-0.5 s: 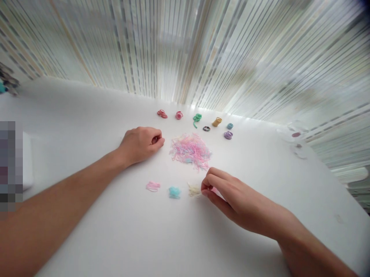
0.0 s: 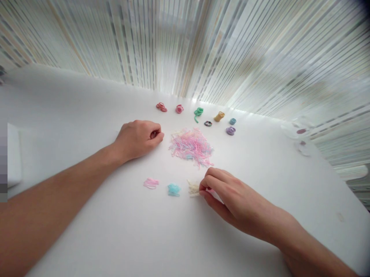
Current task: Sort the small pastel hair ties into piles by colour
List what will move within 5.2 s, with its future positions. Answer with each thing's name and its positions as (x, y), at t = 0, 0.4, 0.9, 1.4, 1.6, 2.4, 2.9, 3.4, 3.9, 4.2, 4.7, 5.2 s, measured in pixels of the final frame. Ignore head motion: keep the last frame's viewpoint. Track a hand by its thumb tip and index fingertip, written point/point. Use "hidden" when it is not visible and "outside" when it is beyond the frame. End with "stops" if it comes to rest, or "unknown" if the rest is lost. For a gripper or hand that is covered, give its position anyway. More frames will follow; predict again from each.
pale yellow hair tie: hidden hidden hidden hidden hidden hidden hidden (175, 132) (174, 135) (174, 134) (175, 128) (184, 123)
right hand: (205, 191)/(204, 199) (207, 189)/(206, 197) (207, 181)/(217, 193) (213, 166)/(224, 181) (213, 164)/(220, 176) (219, 147)/(217, 152) (208, 103)/(206, 109) (180, 122)/(177, 123) (178, 130)/(175, 132) (179, 131)/(176, 133) (180, 124)/(180, 127) (188, 120)/(190, 125)

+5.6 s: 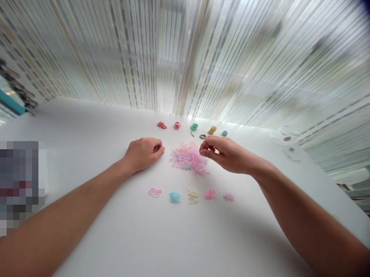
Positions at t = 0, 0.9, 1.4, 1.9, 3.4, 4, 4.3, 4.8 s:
pale yellow hair tie: (198, 153) (195, 195) (193, 196) hidden hidden hidden hidden hidden
right hand: (201, 152)/(203, 156) (203, 195)/(204, 201) (202, 196)/(201, 202) (207, 183)/(207, 188) (212, 158)/(211, 162) (201, 124)/(201, 127) (183, 135)/(184, 135) (174, 146)/(176, 147)

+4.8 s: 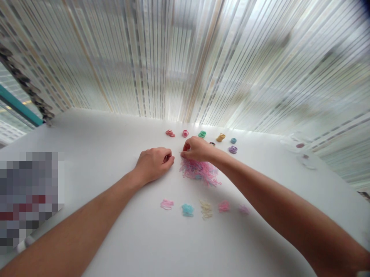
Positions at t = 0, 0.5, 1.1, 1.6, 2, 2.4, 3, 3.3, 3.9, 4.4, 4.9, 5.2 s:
pale yellow hair tie: (182, 157) (187, 143) (212, 159) (221, 181) (211, 199) (208, 208) (207, 212) (208, 212) hidden hidden hidden hidden
right hand: (183, 153)/(184, 154) (190, 140)/(189, 143) (215, 157)/(215, 158) (226, 179)/(228, 180) (220, 198)/(218, 199) (216, 208)/(215, 212) (215, 215)/(213, 219) (216, 214)/(216, 217) (240, 163)/(239, 167) (240, 157)/(238, 163) stops

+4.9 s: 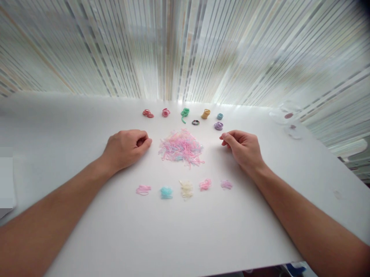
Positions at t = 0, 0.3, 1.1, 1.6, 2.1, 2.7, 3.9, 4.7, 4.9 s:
pink hair tie: hidden hidden (201, 161) (201, 161) (201, 161) (213, 151) (208, 174) (206, 181) (206, 181)
right hand: (222, 135)/(220, 141) (222, 135)/(220, 141) (220, 136)/(219, 142) (207, 162)/(206, 161) (206, 160)/(206, 164) (218, 147)/(219, 152) (211, 169)/(215, 174) (213, 178)/(211, 183) (213, 176)/(214, 181)

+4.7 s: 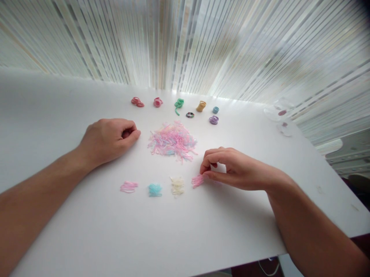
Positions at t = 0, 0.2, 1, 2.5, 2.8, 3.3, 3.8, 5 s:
light pink hair tie: hidden hidden hidden (197, 147) (197, 147) (198, 146) (196, 148) (196, 168)
right hand: (205, 174)/(203, 179) (206, 172)/(206, 177) (208, 153)/(209, 157) (204, 145)/(205, 150) (205, 144)/(205, 149) (205, 148)/(205, 148) (205, 149)/(203, 145) (204, 169)/(201, 172)

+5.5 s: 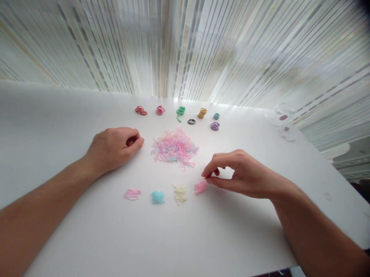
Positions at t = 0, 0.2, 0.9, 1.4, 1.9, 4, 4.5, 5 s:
light pink hair tie: (202, 182) (202, 184) (202, 184) (201, 185) (201, 185) hidden (208, 189) hidden
right hand: (211, 179)/(204, 182) (210, 182)/(205, 185) (209, 187)/(208, 187) (212, 166)/(213, 167) (211, 144)/(214, 151) unknown

